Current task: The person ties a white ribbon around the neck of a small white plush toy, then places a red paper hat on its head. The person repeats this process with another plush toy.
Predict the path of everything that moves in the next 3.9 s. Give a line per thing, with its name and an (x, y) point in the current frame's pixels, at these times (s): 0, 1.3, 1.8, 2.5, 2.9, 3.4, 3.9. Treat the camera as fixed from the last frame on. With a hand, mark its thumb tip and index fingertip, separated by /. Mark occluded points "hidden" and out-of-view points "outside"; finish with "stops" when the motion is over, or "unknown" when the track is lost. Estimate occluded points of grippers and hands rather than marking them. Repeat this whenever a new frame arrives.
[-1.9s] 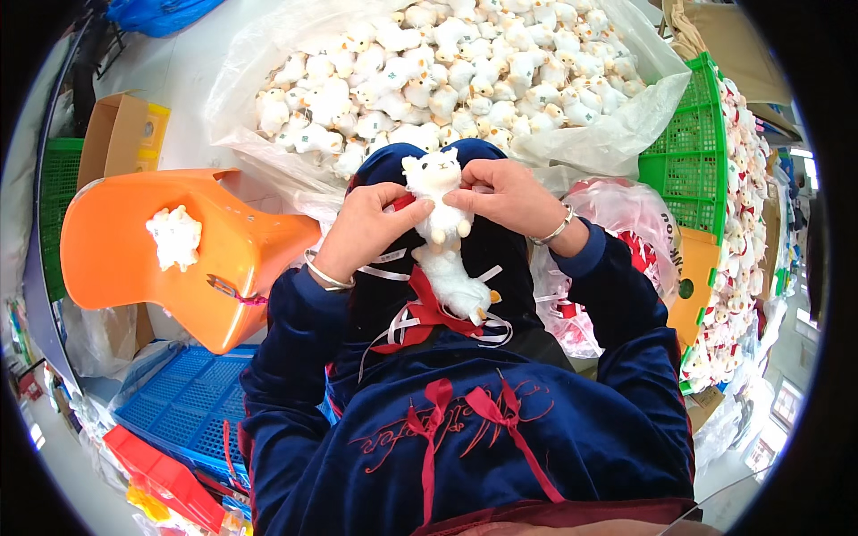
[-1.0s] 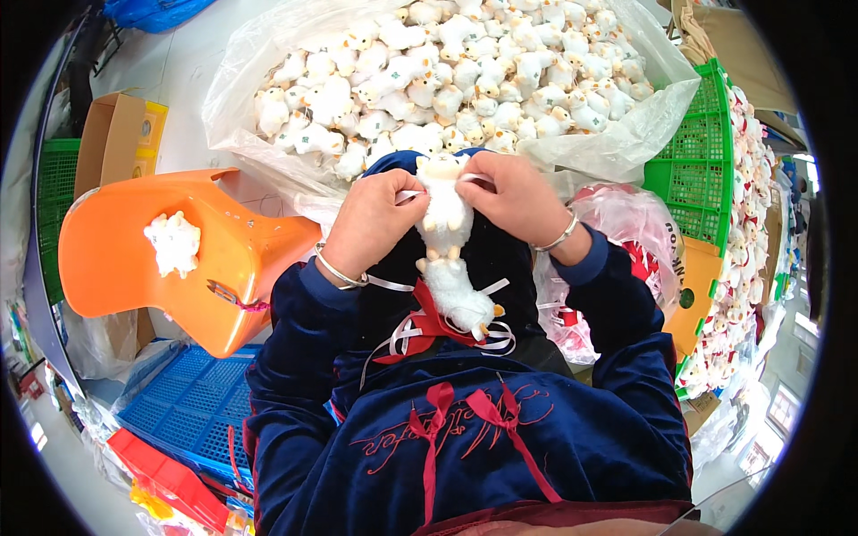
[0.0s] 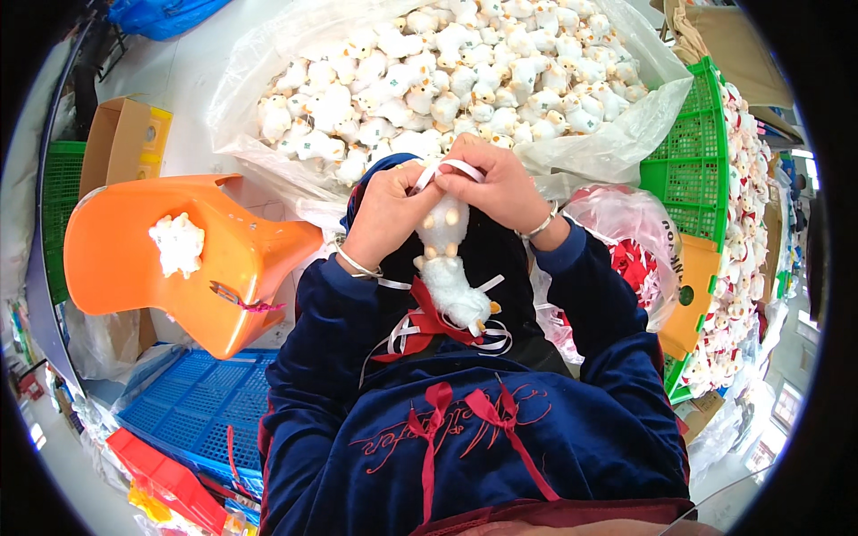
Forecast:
white ribbon with red cape: (440, 167) (449, 183) (430, 195) (441, 176) (438, 175) (427, 185) (438, 186)
left hand: (445, 184)/(439, 190) (435, 181)/(431, 184) (431, 180)/(431, 178) (432, 176)/(432, 175) (429, 175)/(432, 165) (435, 190)/(437, 183) (432, 198)/(431, 190)
right hand: (443, 180)/(444, 177) (448, 189)/(441, 189) (436, 179)/(443, 183) (444, 185)/(448, 196) (448, 189)/(447, 185) (439, 182)/(431, 174) (457, 163)/(463, 164)

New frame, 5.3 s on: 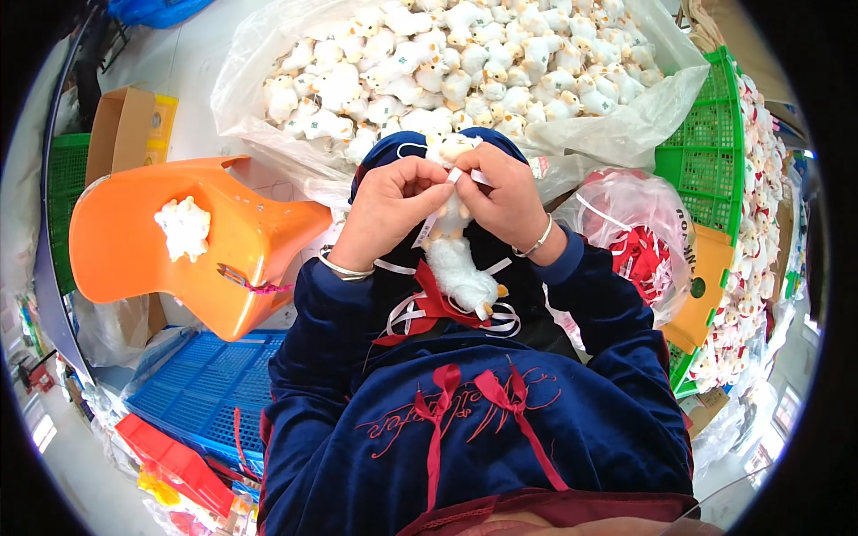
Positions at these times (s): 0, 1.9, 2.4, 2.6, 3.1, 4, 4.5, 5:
small white plush lamb: (452, 196) (463, 195) (460, 208) (466, 192) (470, 191) (474, 191) stops
white ribbon with red cape: (454, 176) (470, 171) (449, 174) (472, 181) (486, 176) (477, 175) (480, 173) (481, 181)
left hand: (445, 188)/(446, 183) (461, 183)/(460, 175) (458, 183)/(453, 184) (458, 181)/(453, 184) (460, 185)/(455, 188) (467, 188)/(466, 184) (475, 186)/(473, 182) (477, 193)/(474, 189)
right hand: (460, 177)/(458, 167) (478, 161)/(480, 161) (462, 178)/(472, 173) (494, 216)/(503, 205) (546, 150)/(529, 169) (488, 185)/(483, 181) (493, 168)/(489, 157) (491, 174)/(484, 164)

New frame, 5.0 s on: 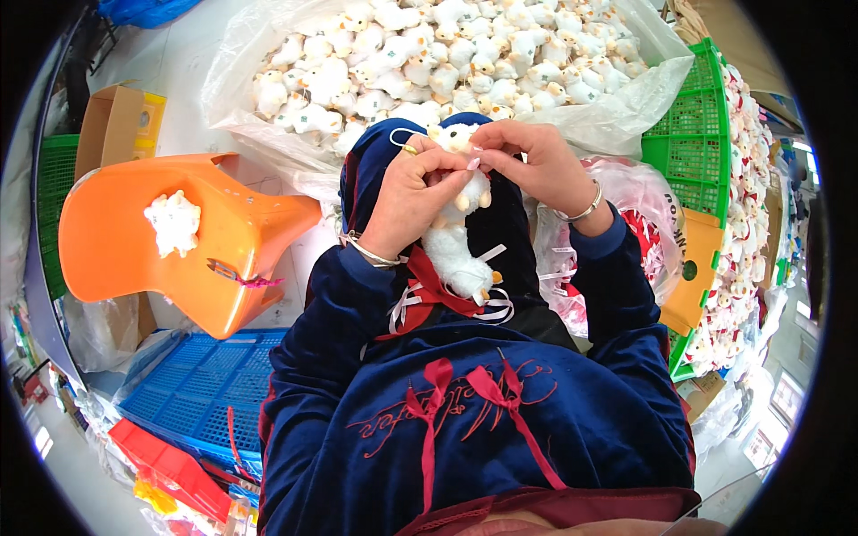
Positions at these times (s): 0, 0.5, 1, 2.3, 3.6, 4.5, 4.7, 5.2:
right hand: (483, 156)/(475, 146) (479, 158)/(478, 151) (479, 155)/(476, 152) (488, 154)/(480, 149) (478, 161)/(477, 158) (478, 164)/(481, 158) (476, 171)/(478, 162) (471, 171)/(472, 163)

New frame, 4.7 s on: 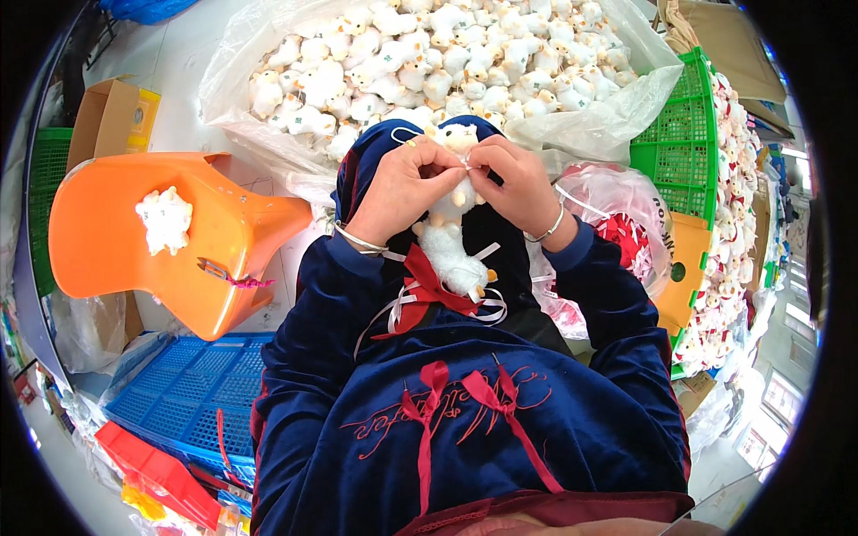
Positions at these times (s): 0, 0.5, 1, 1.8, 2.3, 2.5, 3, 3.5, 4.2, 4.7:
small white plush lamb: (457, 182) (455, 181) (456, 174) (453, 172) (447, 154) (441, 155) (440, 152) (443, 155) (446, 156) (452, 155)
white ribbon with red cape: (465, 162) (463, 158) (459, 162) (464, 168) (444, 165) (439, 171) (440, 159) (443, 166) (450, 169) (465, 172)
left hand: (460, 173)/(454, 173) (458, 165)/(452, 164) (441, 160)/(435, 162) (457, 178)/(431, 182) (435, 167)/(414, 158) (430, 181)/(417, 169) (427, 157)/(421, 168) (430, 171)/(420, 173) (436, 165)/(435, 176) (459, 172)/(440, 178)
right hand: (472, 173)/(474, 164) (467, 172)/(468, 164) (477, 170)/(480, 155) (474, 208)/(476, 203) (462, 182)/(473, 168) (455, 179)/(460, 169) (458, 164)/(452, 167) (468, 163)/(466, 158) (473, 160)/(464, 164) (465, 197)/(474, 191)

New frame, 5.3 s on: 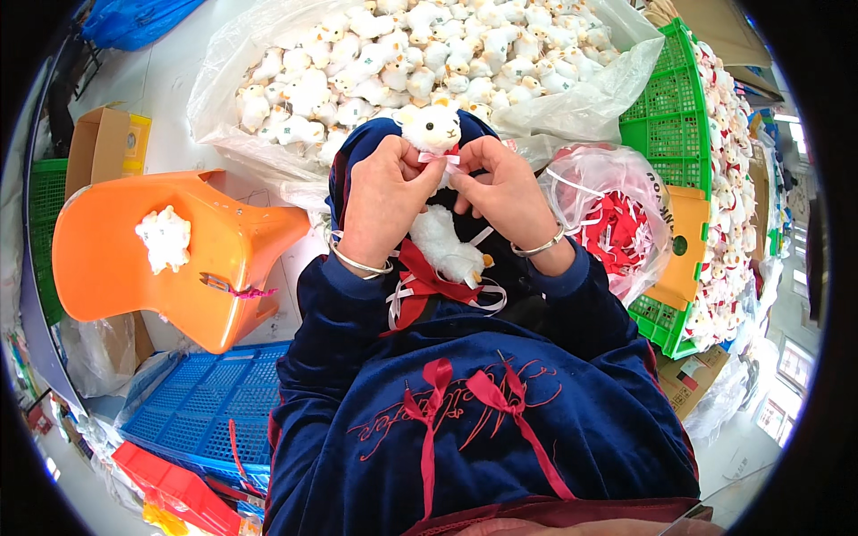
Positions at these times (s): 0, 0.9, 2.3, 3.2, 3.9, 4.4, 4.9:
white ribbon with red cape: (440, 158) (434, 152) (424, 156) stops
left hand: (441, 162)/(420, 169) (417, 151)/(419, 166) (414, 159)/(414, 154) (424, 150)/(428, 152) (428, 153)/(421, 159) (417, 147)/(419, 156) (410, 146)/(416, 154)
right hand: (449, 175)/(454, 165) (453, 140)/(449, 152) (436, 154)/(440, 163) (434, 157)/(433, 148) (432, 164)/(437, 156) (432, 168)/(439, 148) (436, 146)/(436, 151)

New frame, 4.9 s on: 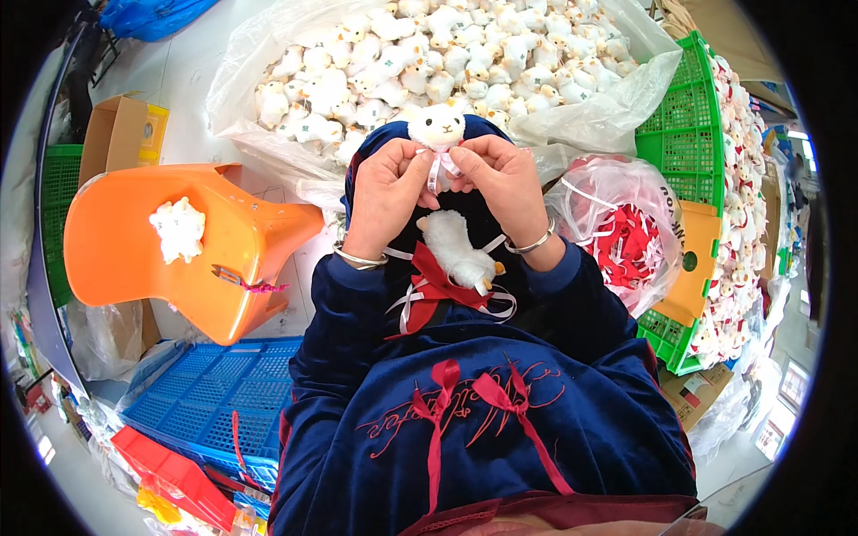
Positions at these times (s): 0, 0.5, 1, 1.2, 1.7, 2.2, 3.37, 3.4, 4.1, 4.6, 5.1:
white ribbon with red cape: (440, 157) (436, 162) (441, 160) (441, 155) (437, 157) (435, 158) (432, 148) (432, 148) (429, 149) (427, 148) (421, 151)
left hand: (427, 151)/(433, 158) (423, 151)/(429, 163) (425, 153)/(433, 164) (423, 150)/(428, 161) (431, 170)/(422, 178) (425, 153)/(414, 164) (433, 170)/(420, 157) (433, 170)/(420, 158) (426, 161)/(418, 157) (406, 166)/(415, 162) (413, 163)/(403, 181)

